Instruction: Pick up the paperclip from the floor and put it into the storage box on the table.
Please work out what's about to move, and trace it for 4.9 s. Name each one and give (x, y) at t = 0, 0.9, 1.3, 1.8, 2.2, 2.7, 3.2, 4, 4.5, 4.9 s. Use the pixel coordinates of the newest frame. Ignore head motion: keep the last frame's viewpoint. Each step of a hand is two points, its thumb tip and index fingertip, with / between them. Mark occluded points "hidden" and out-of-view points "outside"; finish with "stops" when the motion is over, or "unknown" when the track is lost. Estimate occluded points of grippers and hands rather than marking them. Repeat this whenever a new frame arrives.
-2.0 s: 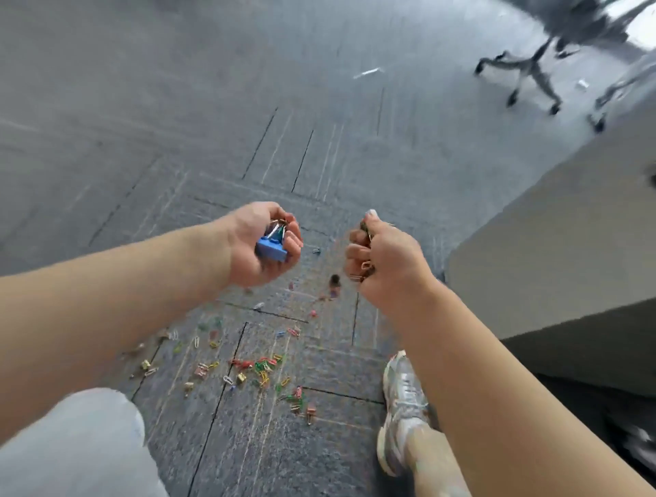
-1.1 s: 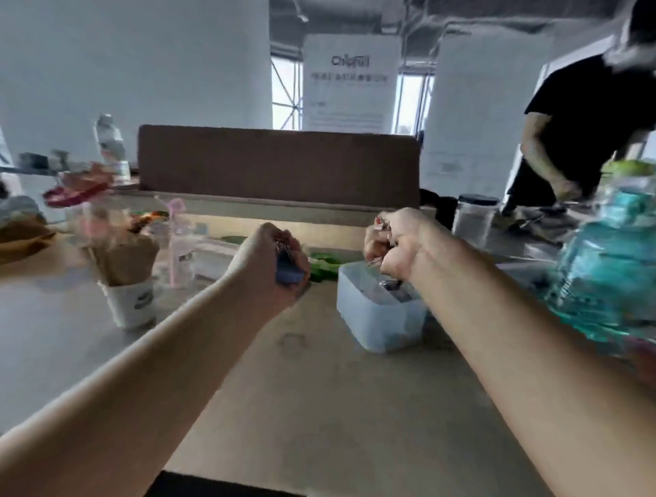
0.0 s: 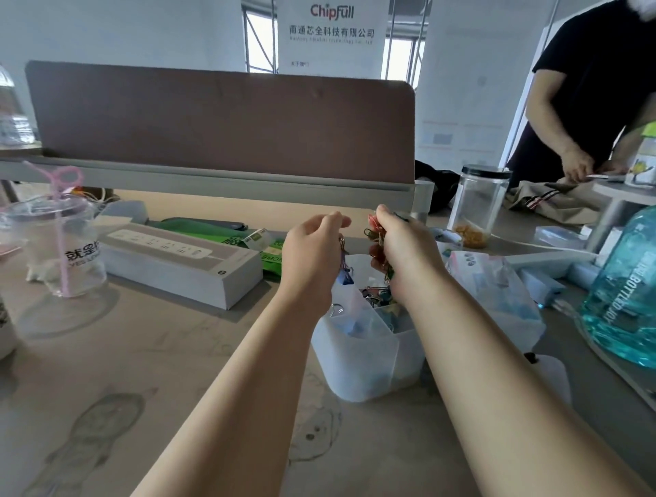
bunch of clips with a large blue binder clip: (343, 266) (344, 295) (340, 311) (340, 311) hidden hidden hidden hidden hidden hidden
bunch of assorted clips: (378, 246) (381, 261) (378, 292) (378, 292) hidden hidden hidden hidden hidden hidden
left hand: (335, 215)/(353, 219) (333, 217)/(345, 219) (341, 211)/(349, 213) (322, 205)/(340, 208) outside unknown
right hand: (377, 207)/(366, 220) (369, 213)/(364, 227) (366, 218)/(359, 229) (373, 212)/(369, 219) (98, 154)/(69, 180) unknown

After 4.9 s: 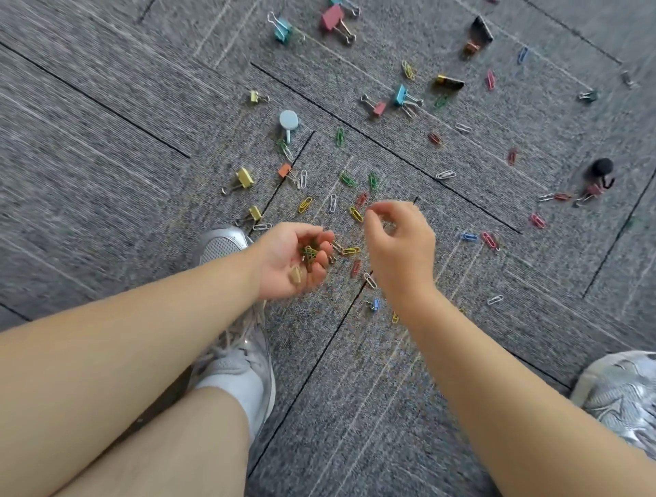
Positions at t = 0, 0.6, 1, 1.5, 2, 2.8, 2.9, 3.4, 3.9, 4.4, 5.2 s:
bunch of colorful paperclips and small binder clips: (305, 260) (282, 232) (292, 242) (333, 267) (312, 261) (360, 291) (361, 289) (357, 308) (357, 303) (312, 263) (314, 276)
left hand: (326, 234)/(332, 240) (287, 211)/(300, 209) (300, 222)/(314, 220) (352, 248)/(355, 253) (323, 244)/(335, 248) (393, 281)/(399, 289) (394, 284)/(398, 291) (387, 300)/(401, 314) (381, 295)/(393, 305) (327, 252)/(341, 257) (337, 261)/(343, 266)
right hand: (368, 205)/(365, 200) (342, 298)/(328, 275) (362, 250)/(353, 248) (391, 228)/(391, 225) (365, 282)/(366, 279) (440, 277)/(437, 271) (489, 293)/(506, 281) (430, 351)/(427, 342) (405, 307)/(402, 305) (359, 290)/(381, 291) (320, 277)/(315, 270)

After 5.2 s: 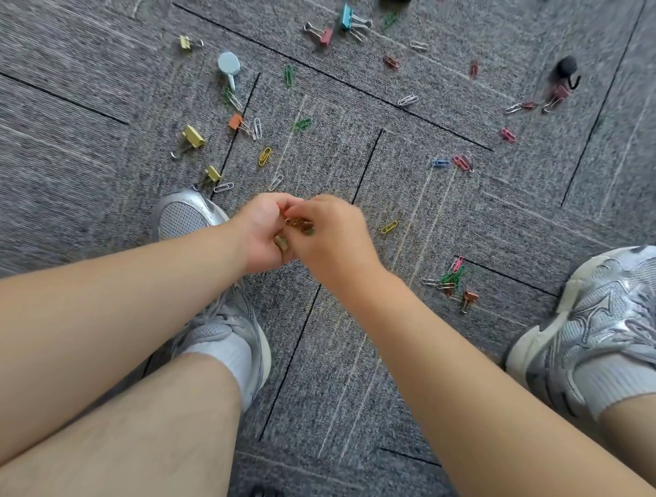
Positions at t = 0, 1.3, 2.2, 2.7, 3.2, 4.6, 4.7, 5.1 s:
bunch of colorful paperclips and small binder clips: (289, 232) (274, 216) (262, 212) (267, 216) (265, 216) (294, 238) (290, 237) (301, 242)
left hand: (307, 207)/(313, 209) (279, 196)/(294, 195) (271, 192)/(276, 193) (273, 194)/(288, 194) (273, 198)/(286, 198) (307, 224)/(316, 226) (302, 222)/(312, 223) (311, 224)/(325, 230)
right hand: (290, 223)/(284, 217) (338, 219)/(337, 215) (302, 227)/(325, 204) (327, 207)/(322, 205) (291, 232)/(309, 184) (353, 245)/(367, 242) (342, 254)/(360, 240) (356, 246)/(356, 243)

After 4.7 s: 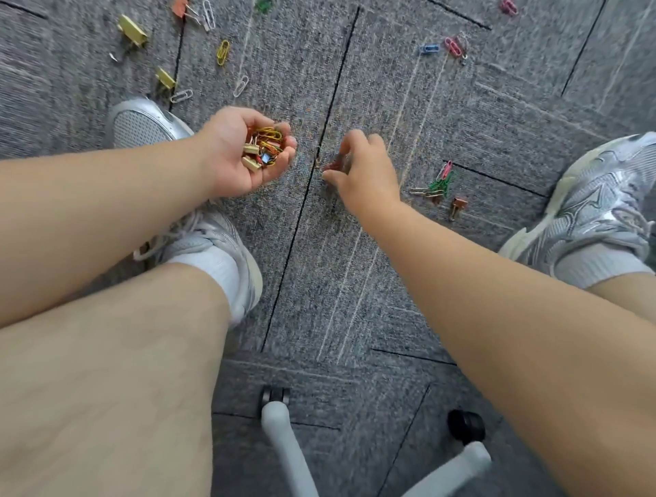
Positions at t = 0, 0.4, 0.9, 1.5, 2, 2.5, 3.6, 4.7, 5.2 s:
bunch of colorful paperclips and small binder clips: (263, 148) (276, 153) (266, 148) (380, 161) (429, 137) (398, 152) (373, 132) (367, 144) (341, 173)
cluster of green and pink paperclips: (439, 183) (439, 183) (439, 183) (442, 179) (445, 175) (447, 162) (375, 141) (369, 154) (343, 184)
small orange binder clip: (458, 205) (458, 205) (458, 205) hidden hidden hidden (374, 138) (371, 149) (344, 176)
left hand: (276, 130)/(285, 129) (286, 133)/(300, 137) (274, 128)/(288, 130) (396, 141)/(413, 149) (441, 121)/(460, 130) (410, 132)/(431, 141) (386, 112)/(407, 116) (381, 124)/(401, 134) (356, 150)/(378, 160)
right hand: (324, 167)/(342, 151) (337, 156)/(337, 154) (310, 153)/(317, 153) (454, 141)/(454, 144) (429, 176)/(447, 176) (454, 161)/(449, 161) (433, 205)/(429, 204) (465, 139)/(453, 151) (420, 202)/(432, 202)

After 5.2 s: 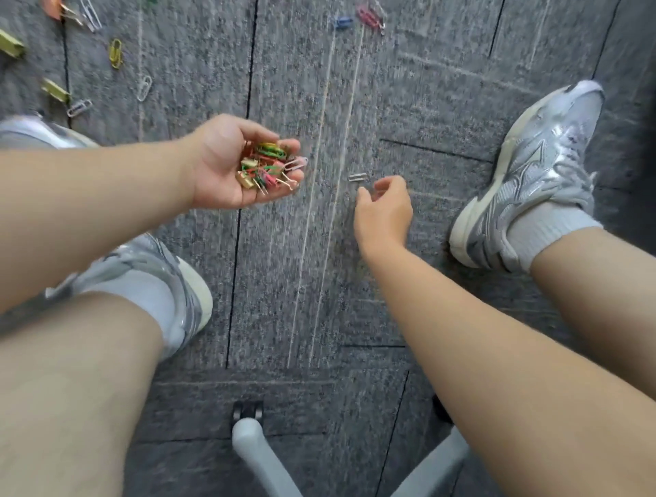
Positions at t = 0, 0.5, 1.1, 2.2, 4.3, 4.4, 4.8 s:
bunch of colorful paperclips and small binder clips: (265, 167) (257, 62) (236, 99) (267, 83) hidden hidden hidden
small bunch of pink and silver paperclips: (370, 17) hidden hidden (387, 45) hidden hidden hidden
left hand: (280, 141)/(299, 148) (256, 20)/(282, 14) (232, 58)/(257, 57) (268, 43)/(292, 43) unknown
right hand: (364, 186)/(376, 184) (328, 4)/outside (354, 51)/(349, 49) (380, 63)/(373, 39) unknown

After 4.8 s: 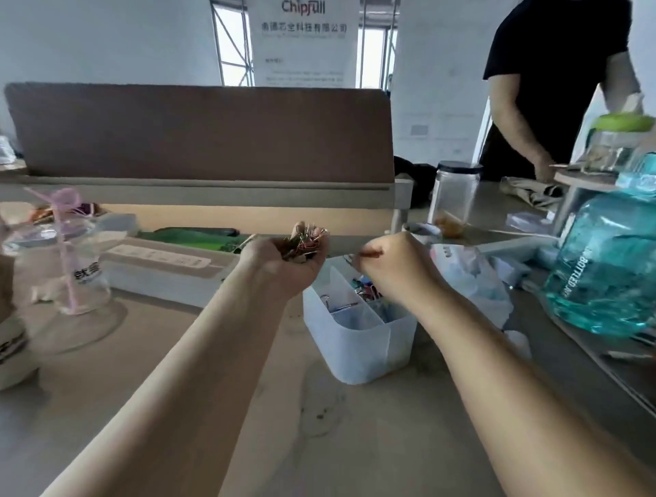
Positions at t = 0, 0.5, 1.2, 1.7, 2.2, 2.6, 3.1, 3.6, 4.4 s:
bunch of colorful paperclips and small binder clips: (302, 243) (324, 234) (345, 251) (344, 284) (343, 299) (343, 299) hidden hidden hidden
left hand: (297, 244)/(310, 226) (317, 229)/(325, 216) (341, 236)/(355, 238) (332, 237)/(352, 226) (323, 217)/(339, 216) outside unknown
right hand: (361, 257)/(365, 277) (363, 216)/(354, 245) (388, 218)/(371, 236) (382, 221)/(368, 239) (387, 210)/(372, 229) (118, 214)/(78, 261) unknown

